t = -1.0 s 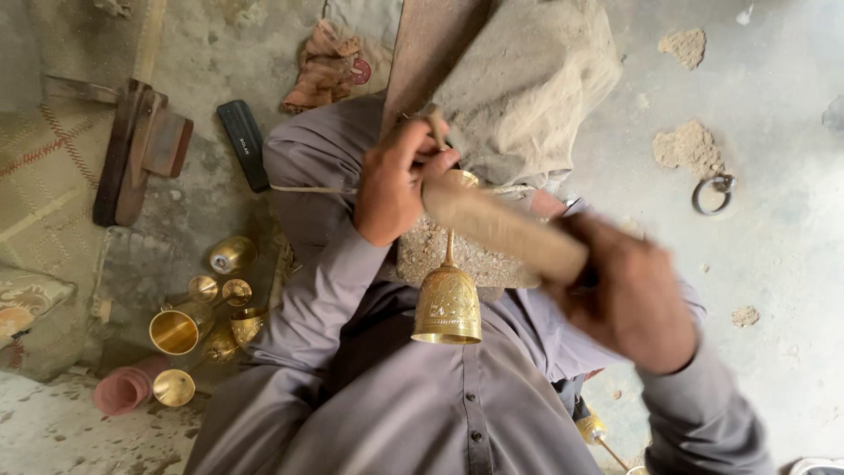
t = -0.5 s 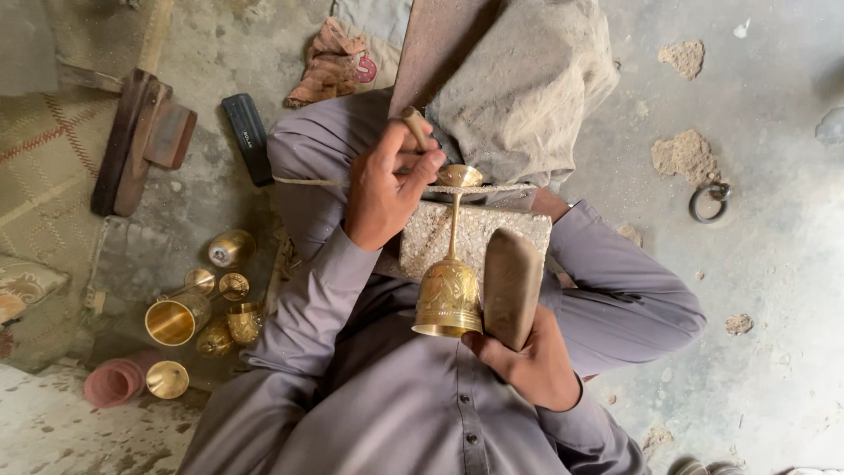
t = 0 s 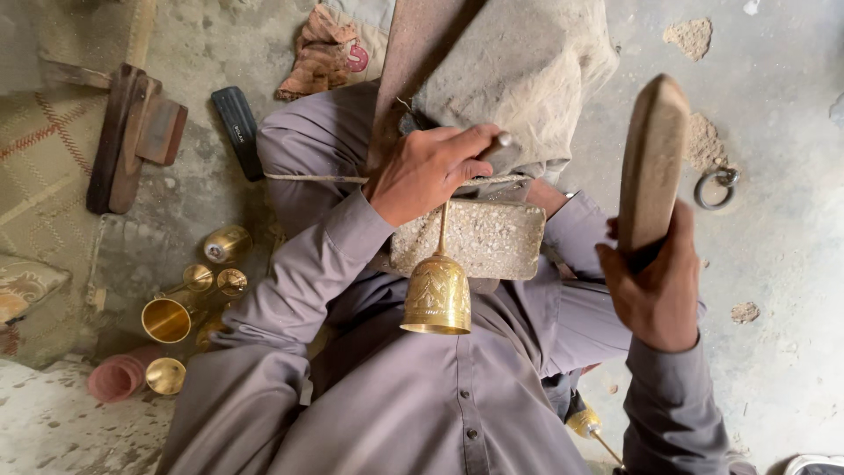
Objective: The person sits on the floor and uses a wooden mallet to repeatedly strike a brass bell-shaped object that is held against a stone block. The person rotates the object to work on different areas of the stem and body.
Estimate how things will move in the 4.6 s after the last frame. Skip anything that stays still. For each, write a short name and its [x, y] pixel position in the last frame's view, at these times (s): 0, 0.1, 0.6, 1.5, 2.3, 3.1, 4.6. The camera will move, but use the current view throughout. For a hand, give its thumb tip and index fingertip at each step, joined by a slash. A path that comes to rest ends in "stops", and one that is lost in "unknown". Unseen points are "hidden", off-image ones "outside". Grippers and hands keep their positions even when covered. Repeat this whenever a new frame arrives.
wooden mallet: [651, 172] [633, 165] [675, 140] [625, 169] [622, 180] [586, 110] [581, 122]
small metal chisel: [494, 146] [501, 150] [506, 143] [504, 144] [454, 126] [447, 155] [456, 149]
left hand: [492, 171]/[498, 130] [493, 176]/[501, 136] [497, 170]/[504, 138] [496, 172]/[506, 138] [466, 153]/[466, 115] [463, 170]/[459, 146] [467, 167]/[460, 149]
right hand: [606, 247]/[643, 201] [637, 228]/[665, 175] [639, 203]/[678, 156] [637, 222]/[651, 185] [652, 241]/[654, 197] [638, 163]/[628, 137] [612, 156]/[613, 136]

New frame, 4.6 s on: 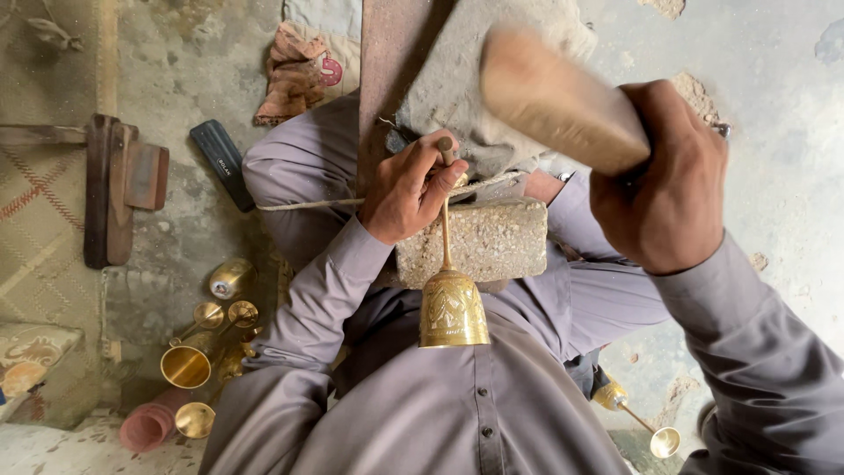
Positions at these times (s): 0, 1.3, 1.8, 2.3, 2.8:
wooden mallet: [574, 108] [481, 326] [430, 308] [582, 207] [593, 226]
small metal chisel: [446, 150] [385, 130] [360, 122] [270, 164] [352, 166]
left hand: [460, 167]/[450, 149] [412, 139]/[395, 116] [388, 135]/[368, 110] [312, 176]/[270, 143] [379, 180]/[361, 153]
right hand: [610, 139]/[609, 119] [452, 360]/[474, 307] [434, 346]/[445, 296] [559, 242]/[588, 225] [565, 251]/[586, 258]

